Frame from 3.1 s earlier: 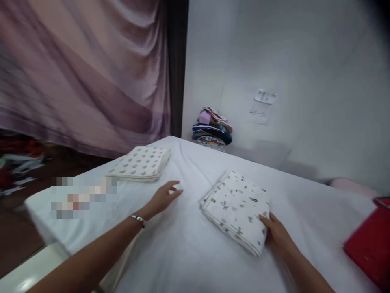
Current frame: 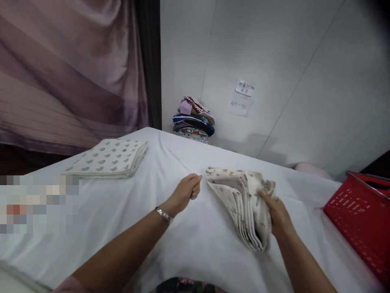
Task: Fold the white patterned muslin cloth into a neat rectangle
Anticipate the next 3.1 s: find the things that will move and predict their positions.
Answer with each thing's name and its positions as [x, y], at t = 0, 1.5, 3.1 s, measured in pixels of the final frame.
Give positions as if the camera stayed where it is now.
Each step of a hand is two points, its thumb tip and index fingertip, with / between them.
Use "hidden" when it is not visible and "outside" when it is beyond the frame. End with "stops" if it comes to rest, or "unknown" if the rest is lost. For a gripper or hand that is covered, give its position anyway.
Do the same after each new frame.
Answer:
white muslin cloth with small mixed prints: [243, 203] [229, 216] [253, 170]
left hand: [204, 179]/[195, 187] [207, 197]/[205, 200] [236, 130]/[232, 126]
right hand: [256, 194]/[252, 192] [220, 241]/[218, 246] [324, 180]/[324, 178]

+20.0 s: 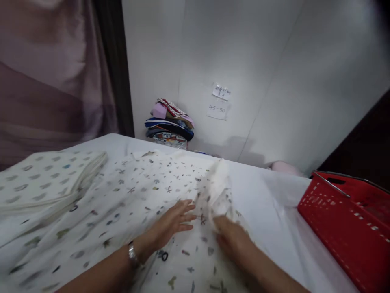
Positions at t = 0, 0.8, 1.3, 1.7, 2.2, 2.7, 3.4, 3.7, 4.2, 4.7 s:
white muslin cloth with small mixed prints: [149, 212] [134, 231] [144, 230] [142, 240] [153, 230] [149, 228] stops
left hand: [187, 203]/[195, 204] [181, 223]/[184, 212] [163, 210]/[167, 207] [177, 223]/[183, 215] [185, 243]/[184, 226] [178, 230]/[178, 231] [183, 239]/[181, 239] [184, 241]/[181, 240] [184, 244]/[180, 242] [183, 248]/[180, 243]
right hand: [223, 234]/[214, 223] [174, 197]/[178, 200] [242, 178]/[242, 176] [197, 235]/[190, 231] [195, 236]/[188, 236] [193, 244]/[190, 235] [194, 247]/[185, 233] [191, 250]/[183, 231] [191, 256]/[182, 231] [189, 259]/[181, 230]

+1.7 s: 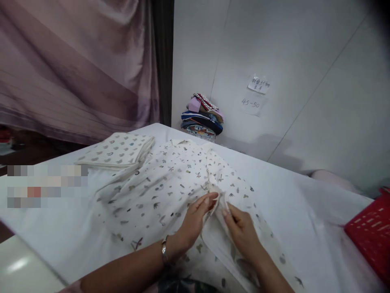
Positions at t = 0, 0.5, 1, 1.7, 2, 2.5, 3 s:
white muslin cloth with small mixed prints: [183, 203] [188, 200] stops
left hand: [209, 198]/[213, 195] [212, 218]/[212, 205] [209, 205]/[208, 207] [214, 212]/[211, 213] [215, 214]/[212, 213] [214, 216]/[211, 214] [214, 219]/[210, 215]
right hand: [226, 212]/[219, 209] [223, 214]/[216, 213] [222, 219]/[218, 212] [221, 222]/[215, 209] [219, 224]/[214, 207] [218, 228]/[212, 206] [217, 230]/[212, 206]

